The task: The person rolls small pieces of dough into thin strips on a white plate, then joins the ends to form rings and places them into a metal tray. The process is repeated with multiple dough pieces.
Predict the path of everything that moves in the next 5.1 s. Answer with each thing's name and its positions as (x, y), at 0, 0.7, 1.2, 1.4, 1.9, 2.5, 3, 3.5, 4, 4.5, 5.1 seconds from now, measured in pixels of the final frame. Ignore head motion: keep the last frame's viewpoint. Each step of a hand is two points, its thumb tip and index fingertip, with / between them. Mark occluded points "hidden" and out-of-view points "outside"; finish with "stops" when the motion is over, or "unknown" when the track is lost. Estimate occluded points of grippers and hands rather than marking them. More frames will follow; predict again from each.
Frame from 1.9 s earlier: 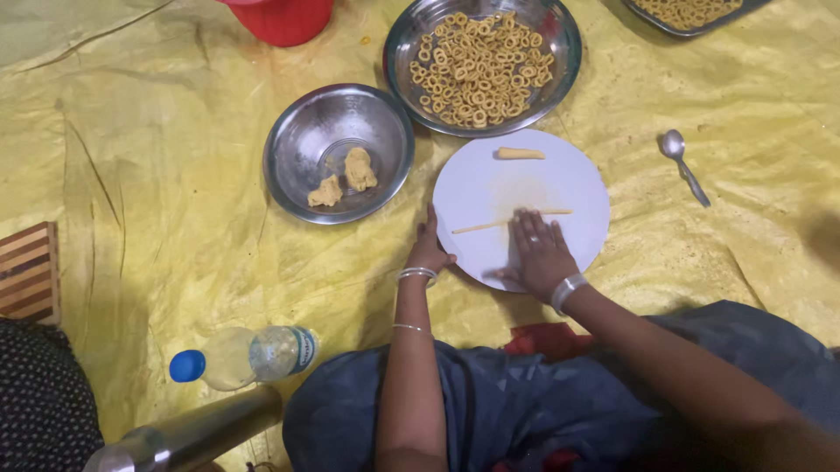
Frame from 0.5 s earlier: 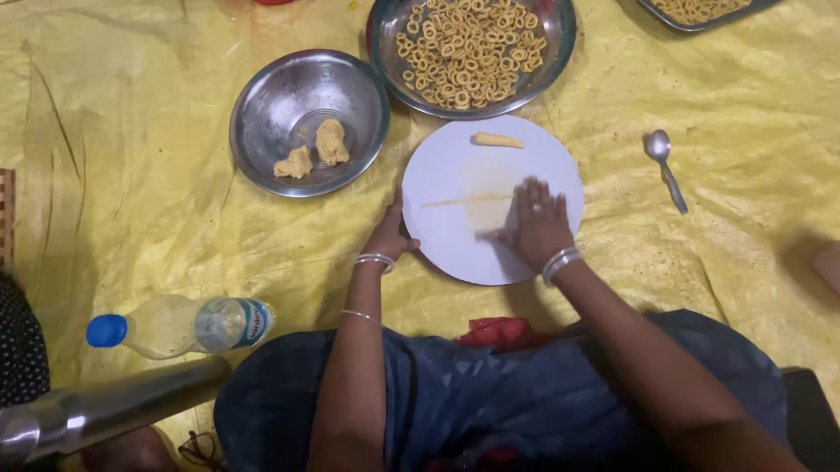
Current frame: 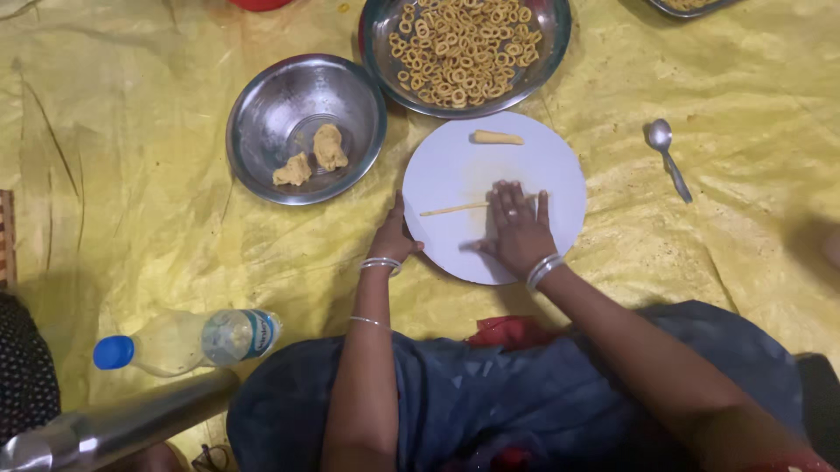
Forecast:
thin dough strip: (483, 205) (498, 218) (493, 222) (488, 208) (499, 217) (502, 214) (514, 212) (509, 200) (509, 202) (511, 206) (516, 199)
left hand: (423, 248)/(395, 190) (437, 248)/(409, 191) (434, 249)/(407, 193) (433, 250)/(405, 195) (422, 234)/(401, 208) (494, 237)/(482, 196) (538, 250)/(512, 202) (549, 238)/(521, 194) (553, 235)/(526, 193) (550, 246)/(528, 198) (534, 230)/(506, 187)
right hand: (471, 246)/(496, 189) (477, 269)/(504, 213) (468, 275)/(494, 221) (461, 245)/(487, 195) (511, 262)/(535, 208) (533, 234)/(550, 184) (567, 186)/(577, 164) stops

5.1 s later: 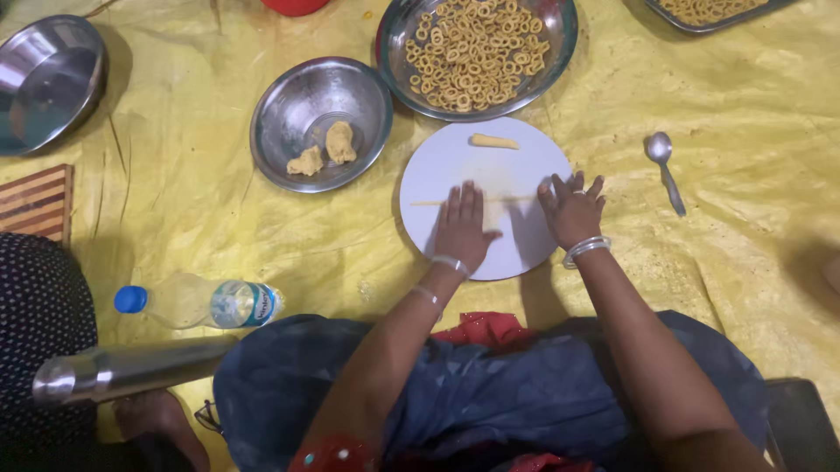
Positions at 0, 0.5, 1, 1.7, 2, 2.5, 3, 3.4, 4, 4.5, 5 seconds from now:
thin dough strip: (486, 199) (485, 198) (485, 195) (480, 202) (479, 201) (476, 202) (468, 205) (467, 204) (471, 199) (467, 186) (468, 194)
left hand: (501, 231)/(477, 187) (465, 221)/(441, 187) (464, 223)/(437, 186) (464, 240)/(431, 202) (453, 232)/(432, 193) (440, 222)/(428, 195) (396, 192)/(388, 174) (398, 195)/(389, 186) (383, 203)/(382, 205) (391, 200)/(384, 205) (391, 207)/(371, 195)
right hand: (542, 190)/(555, 176) (541, 193)/(554, 181) (541, 192)/(555, 178) (535, 187)/(551, 172) (554, 188)/(563, 169) (513, 223)/(532, 183) (488, 236)/(523, 192) (493, 235)/(524, 192) (495, 224)/(531, 180) (496, 216)/(532, 173) (554, 187)/(545, 165)

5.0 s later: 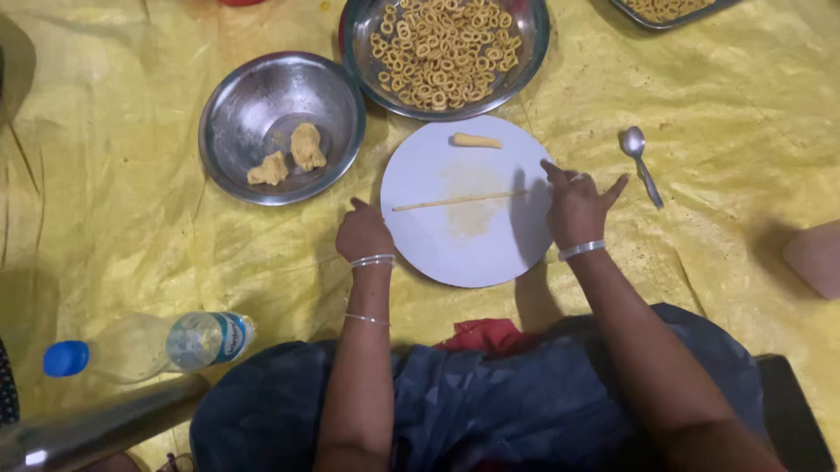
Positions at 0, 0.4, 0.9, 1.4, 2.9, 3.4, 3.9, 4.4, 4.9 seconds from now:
thin dough strip: (463, 199) (469, 198) (466, 201) (468, 195) (455, 207) (453, 213) (456, 207) (458, 214) (470, 218)
left hand: (380, 217)/(356, 203) (393, 212)/(397, 211) (477, 213)/(474, 231) (466, 195)/(472, 189) (481, 233)/(484, 237) (481, 242)/(483, 246) (474, 254)/(474, 250) (460, 89)/(438, 57) (463, 225)/(469, 222)
right hand: (556, 191)/(546, 168) (548, 190)/(540, 191) (524, 191)/(529, 180) (508, 209)/(503, 193) (502, 221)/(490, 207) (499, 221)/(499, 215) (500, 215)/(501, 210) (506, 223)/(502, 211) (506, 218)/(501, 207)

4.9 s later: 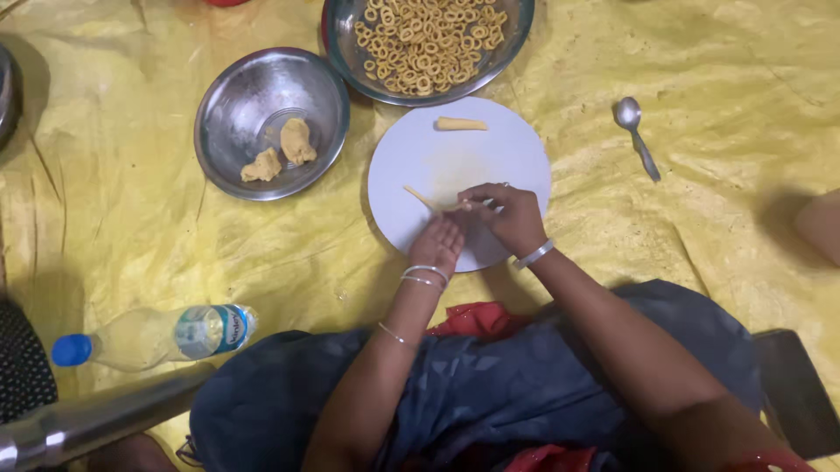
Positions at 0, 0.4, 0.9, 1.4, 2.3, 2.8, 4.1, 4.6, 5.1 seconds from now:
thin dough strip: (436, 207) (457, 203) (457, 197) (449, 199) (463, 201) (471, 193) (468, 200) (466, 209) (466, 214)
left hand: (439, 213)/(448, 210) (445, 194)/(451, 190) (453, 206)/(457, 201) (457, 219)/(446, 192) (452, 218)/(447, 203) outside (458, 193)/(464, 199) (461, 201)/(465, 207) (464, 211)/(469, 218)
right hand: (469, 206)/(464, 194) (472, 199)/(469, 186) (462, 210)/(460, 189) (461, 219)/(457, 194) (478, 201)/(479, 194) (480, 194)/(479, 184) (472, 203)/(472, 192) (471, 203)/(463, 183) (465, 216)/(465, 200)

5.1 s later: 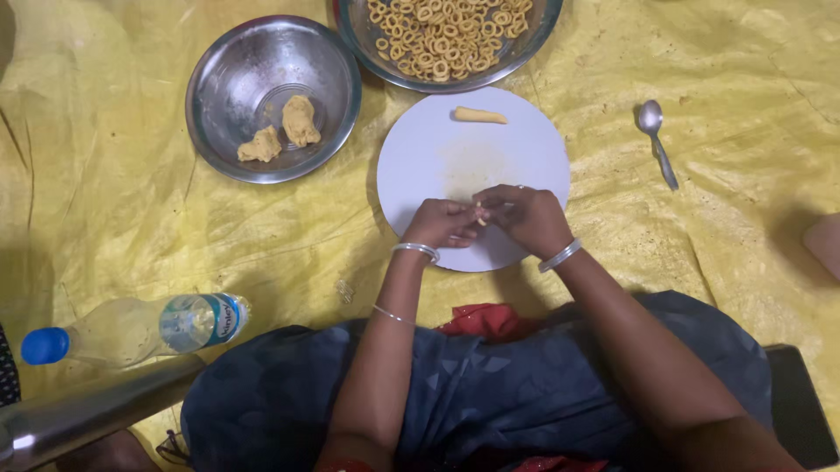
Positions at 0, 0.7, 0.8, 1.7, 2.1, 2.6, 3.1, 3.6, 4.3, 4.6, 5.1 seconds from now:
thin dough strip: (480, 214) (487, 208) (493, 197) hidden hidden hidden hidden hidden hidden hidden hidden
short thick dough roll: (479, 115) (479, 115) (479, 115) (479, 115) (479, 115) (470, 178) (474, 174) (510, 206) (478, 190) (484, 192) (488, 188)
left hand: (478, 209)/(481, 217) (480, 215)/(486, 222) (479, 213)/(485, 220) (476, 199)/(478, 202) (469, 68)/(476, 58) (448, 188)/(447, 184) (456, 181)/(456, 178) (497, 209)/(495, 207) (455, 210)/(452, 175) (457, 207)/(461, 177) (484, 197)/(475, 162)
right hand: (482, 216)/(482, 200) (498, 200)/(487, 209) (502, 195)/(492, 199) (508, 189)/(501, 182) (511, 184)/(509, 180) (505, 182)/(508, 176) (509, 193)/(505, 183) (554, 160)/(556, 146) (506, 200)/(515, 199) (505, 193)/(499, 184) (506, 195)/(497, 178)

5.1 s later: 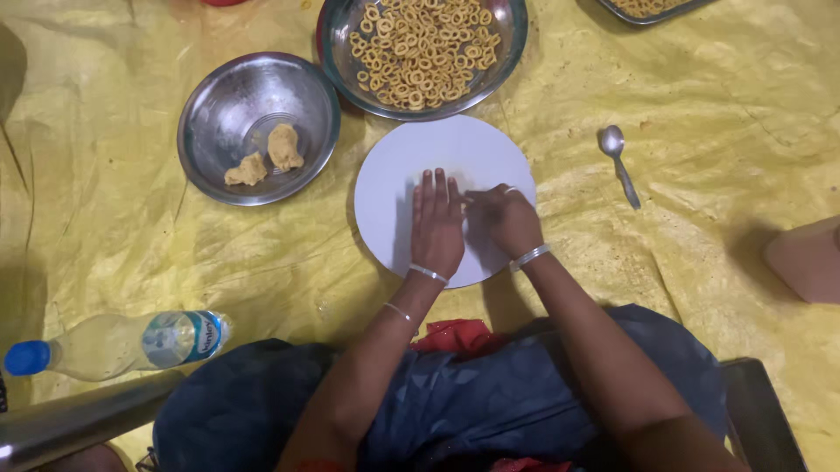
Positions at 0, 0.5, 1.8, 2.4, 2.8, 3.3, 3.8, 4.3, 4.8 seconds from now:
short thick dough roll: (450, 205) (447, 205) (450, 193) (455, 182) (474, 234) (452, 176) (465, 226) (451, 190) (453, 218)
left hand: (459, 213)/(449, 180) (464, 230)/(447, 189) (489, 211)/(469, 161) (465, 146)/(430, 101) (504, 276)/(471, 224) (485, 130)/(443, 90) (509, 233)/(483, 187) (494, 168)/(468, 126) (439, 250)/(430, 216)
right hand: (479, 212)/(471, 195) (482, 207)/(480, 200) (518, 189)/(520, 167) (514, 189)/(518, 169) (513, 194)/(518, 170) (515, 195)/(523, 173) (514, 191)/(528, 168) (520, 184)/(536, 167) (522, 188)/(525, 169)

